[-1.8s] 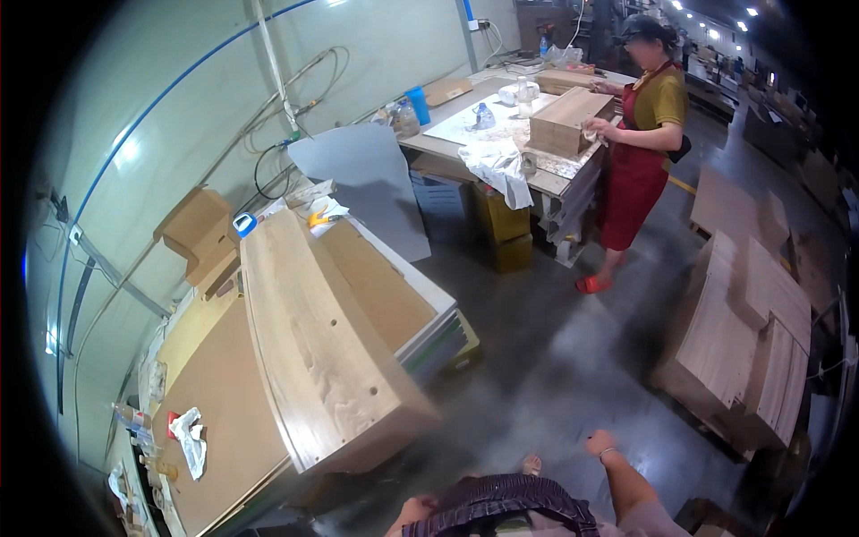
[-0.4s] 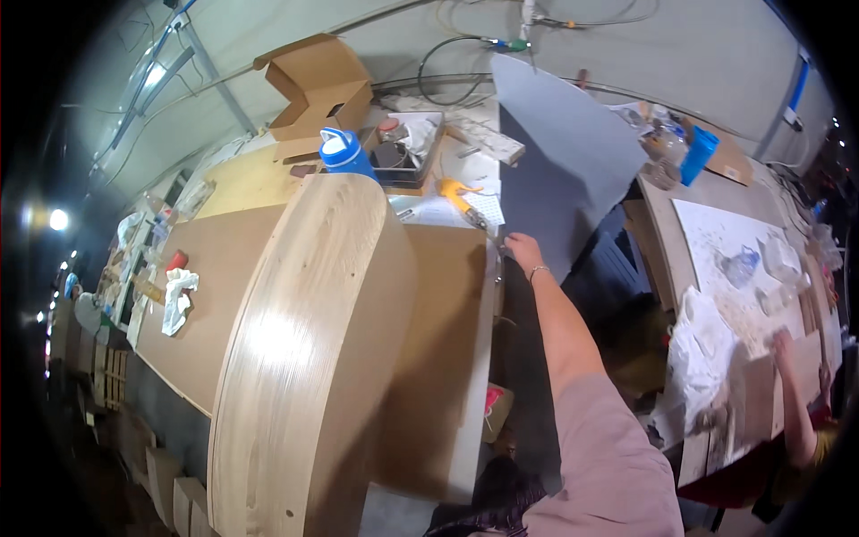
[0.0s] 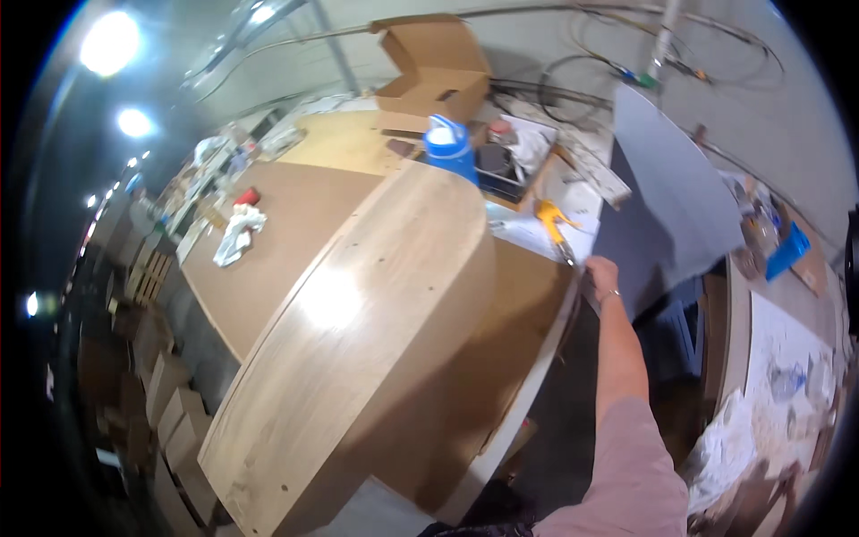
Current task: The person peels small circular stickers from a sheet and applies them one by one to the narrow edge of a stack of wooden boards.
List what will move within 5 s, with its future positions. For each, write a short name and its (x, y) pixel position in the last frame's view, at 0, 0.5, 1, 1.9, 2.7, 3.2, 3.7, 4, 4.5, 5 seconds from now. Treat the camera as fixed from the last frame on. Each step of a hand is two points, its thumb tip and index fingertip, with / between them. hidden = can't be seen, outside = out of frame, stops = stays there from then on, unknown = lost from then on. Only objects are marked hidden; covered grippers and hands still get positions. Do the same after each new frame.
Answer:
white sticker sheet: (580, 243) (608, 244) (653, 261) outside (194, 492) (197, 420) (222, 397) (278, 442) stops
left hand: (374, 517)/(371, 515) outside outside outside (201, 481)/(202, 484) (197, 411)/(201, 409) (212, 383)/(219, 381) (257, 391)/(267, 390) (275, 407)/(279, 405) (305, 443)/(309, 441)
right hand: (588, 261)/(585, 264) (633, 241)/(632, 243) (693, 257)/(691, 253) outside (209, 503)/(209, 496) (197, 432)/(191, 426) (222, 413)/(226, 401) (269, 433)/(276, 430) (250, 484)/(253, 483) (253, 465)/(256, 466)

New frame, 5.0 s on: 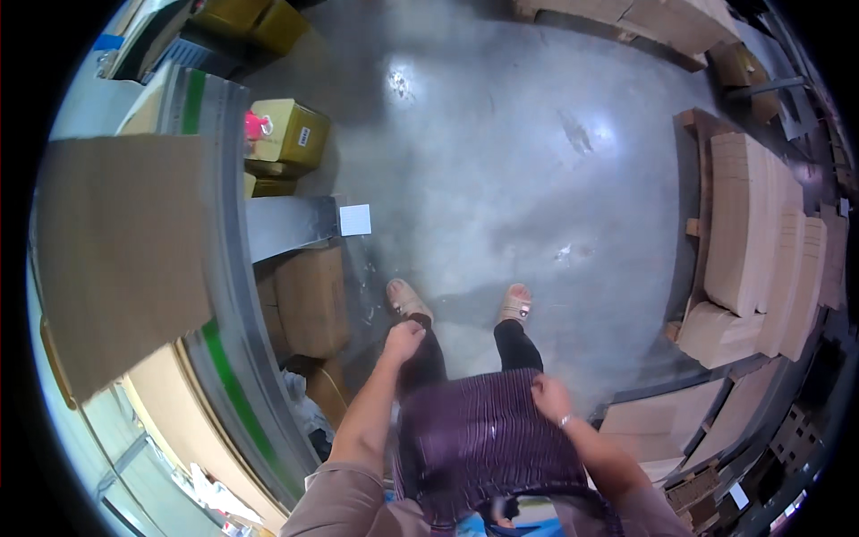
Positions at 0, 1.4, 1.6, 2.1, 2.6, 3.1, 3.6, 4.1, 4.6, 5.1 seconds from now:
white sticker sheet: (354, 220) (425, 271) (485, 340) (353, 479) (186, 507) (173, 499) (177, 514) (161, 488) (159, 473) (154, 459)
left hand: (425, 333)/(423, 331) (439, 311)/(439, 310) (459, 355)/(459, 352) (320, 435)/(307, 405) (174, 463)/(171, 448) (168, 465)/(161, 452) (169, 462)/(157, 456) (172, 466)/(160, 448) (156, 447)/(150, 434) (143, 428)/(146, 420)
right hand: (535, 389)/(536, 384) (502, 382)/(508, 366) (468, 389)/(479, 354) (411, 424)/(398, 410) (211, 480)/(212, 468) (184, 479)/(177, 464) (186, 502)/(170, 500) (181, 485)/(157, 474) (171, 458)/(161, 450) (160, 446)/(155, 439)

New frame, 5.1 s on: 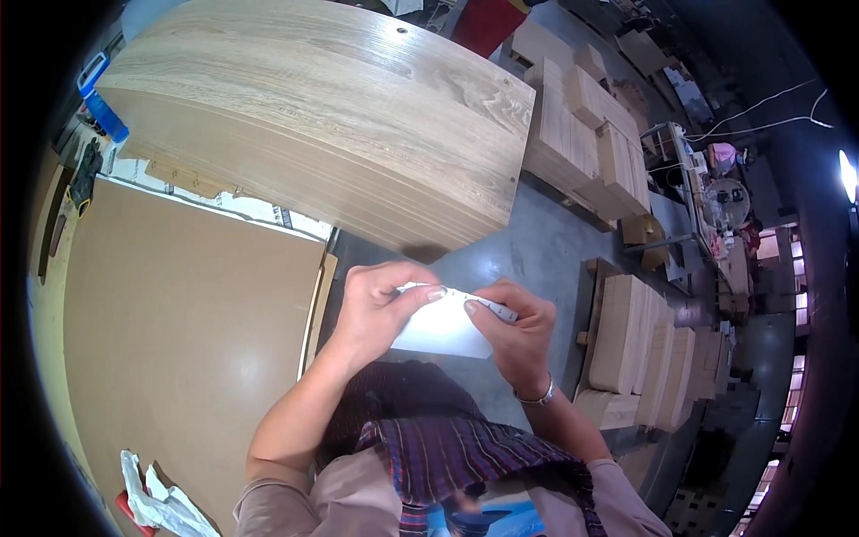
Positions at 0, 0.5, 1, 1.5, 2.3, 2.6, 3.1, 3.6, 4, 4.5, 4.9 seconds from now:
white sticker sheet: (448, 324) (463, 318) (488, 315) (501, 314) (510, 306) (514, 305) (511, 307) (512, 306) (515, 306) (516, 298) (520, 295)
left hand: (441, 291)/(438, 287) (447, 277)/(441, 253) (458, 284)/(454, 284) (474, 286)/(471, 280) (483, 264)/(479, 264) (485, 234)/(481, 232) (474, 216)/(459, 218) (492, 271)/(484, 263) (495, 281)/(497, 274) (498, 277)/(495, 273) (491, 230)/(487, 225)
right hand: (472, 308)/(472, 299) (489, 290)/(486, 284) (504, 286)/(505, 281) (517, 287)/(518, 283) (537, 269)/(534, 269) (543, 272)/(540, 272) (541, 277)/(538, 275) (541, 273)/(539, 271) (530, 280)/(531, 277) (535, 270)/(536, 266) (548, 268)/(547, 266)

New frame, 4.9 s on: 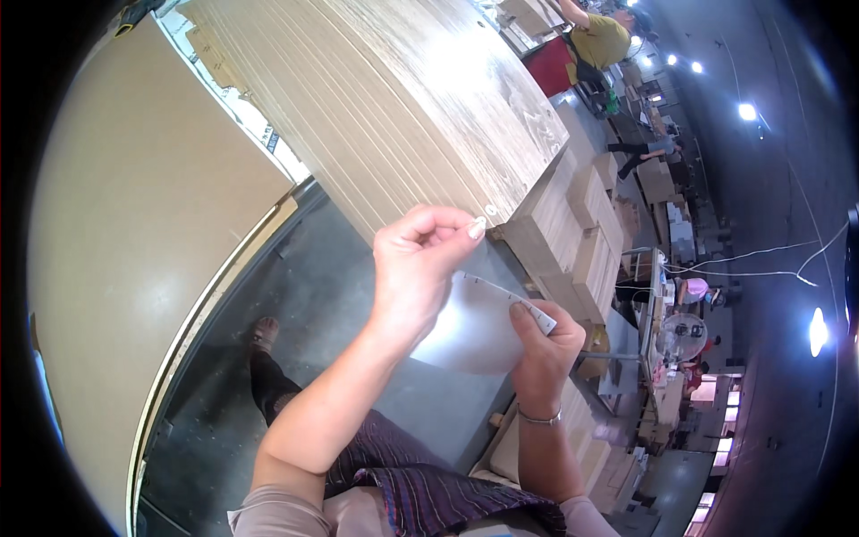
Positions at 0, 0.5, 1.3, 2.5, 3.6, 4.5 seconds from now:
white sticker sheet: (475, 328) (477, 333) (481, 338) (476, 320) (462, 315) (443, 314)
left hand: (480, 232)/(477, 225) (486, 223)/(475, 223) (460, 315)/(470, 304) (466, 221)/(460, 221) (439, 295)/(447, 284) (420, 290)/(424, 280)
right hand: (517, 308)/(516, 306) (517, 314)/(516, 312) (489, 319)/(491, 311) (510, 298)/(506, 297) (476, 295)/(473, 286) (454, 290)/(451, 284)

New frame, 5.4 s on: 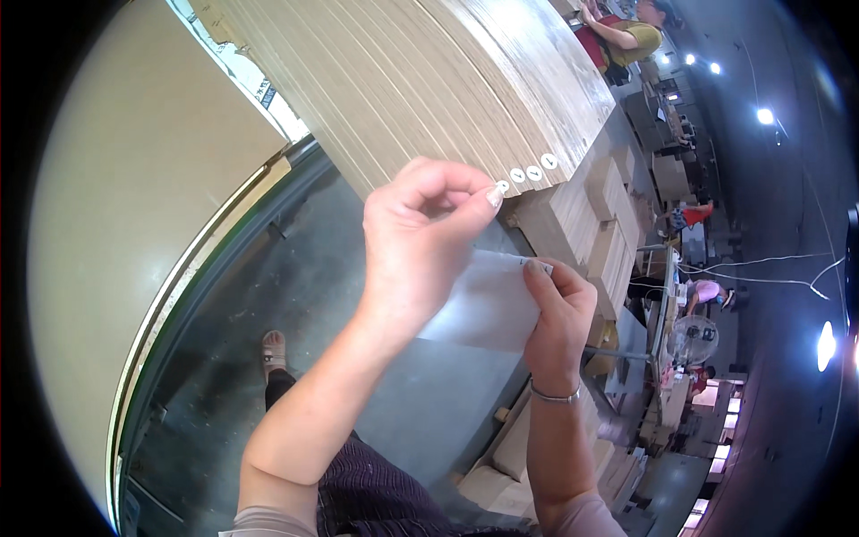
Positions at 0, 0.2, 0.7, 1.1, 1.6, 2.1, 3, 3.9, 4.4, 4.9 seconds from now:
white sticker sheet: (486, 301) (490, 302) (479, 307) (489, 308) (472, 309) (451, 307) (460, 293) (479, 296) (474, 304) (476, 334)
small round white sticker: hidden hidden hidden hidden hidden hidden hidden (486, 190) (466, 196) (403, 241)
left hand: (492, 196)/(489, 195) (493, 197)/(491, 198) (491, 188)/(468, 185) (473, 265)/(472, 242) (447, 284)/(444, 274) (418, 290)/(410, 277) (421, 285)/(427, 276) (466, 202)/(468, 196) (453, 210)/(452, 208) (400, 253)/(392, 252)
right hand: (532, 263)/(518, 262) (536, 265)/(522, 264) (531, 273)/(519, 271) (535, 279)/(524, 275) (501, 287)/(499, 276) (468, 290)/(466, 284) (460, 286)/(458, 280) (518, 258)/(512, 265) (523, 270)/(516, 280) (535, 310)/(527, 314)

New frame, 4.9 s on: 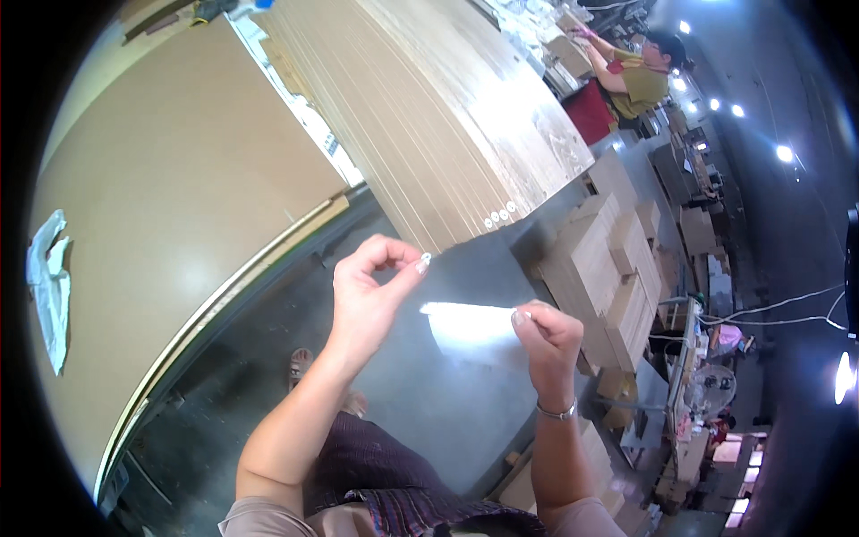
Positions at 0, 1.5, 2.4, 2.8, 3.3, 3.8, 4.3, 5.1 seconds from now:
white sticker sheet: (474, 332) (283, 253) (360, 113) (367, 118) (368, 120) (369, 117) (369, 118) (364, 110)
small round white sticker: (427, 256) (302, 94) (330, 27) (337, 18) (343, 13) (345, 12) (346, 15) (336, 53)
left hand: (424, 264)/(419, 263) (301, 96)/(303, 95) (329, 28)/(331, 33) (337, 20)/(337, 25) (342, 16)/(340, 20) (345, 15)/(342, 19) (345, 19)/(343, 23) (336, 57)/(331, 60)
right hand: (519, 317)/(513, 320) (318, 254)/(322, 254) (396, 74)/(399, 86) (404, 73)/(405, 88) (403, 73)/(409, 88) (405, 68)/(411, 83) (401, 70)/(408, 87) (405, 62)/(406, 79)

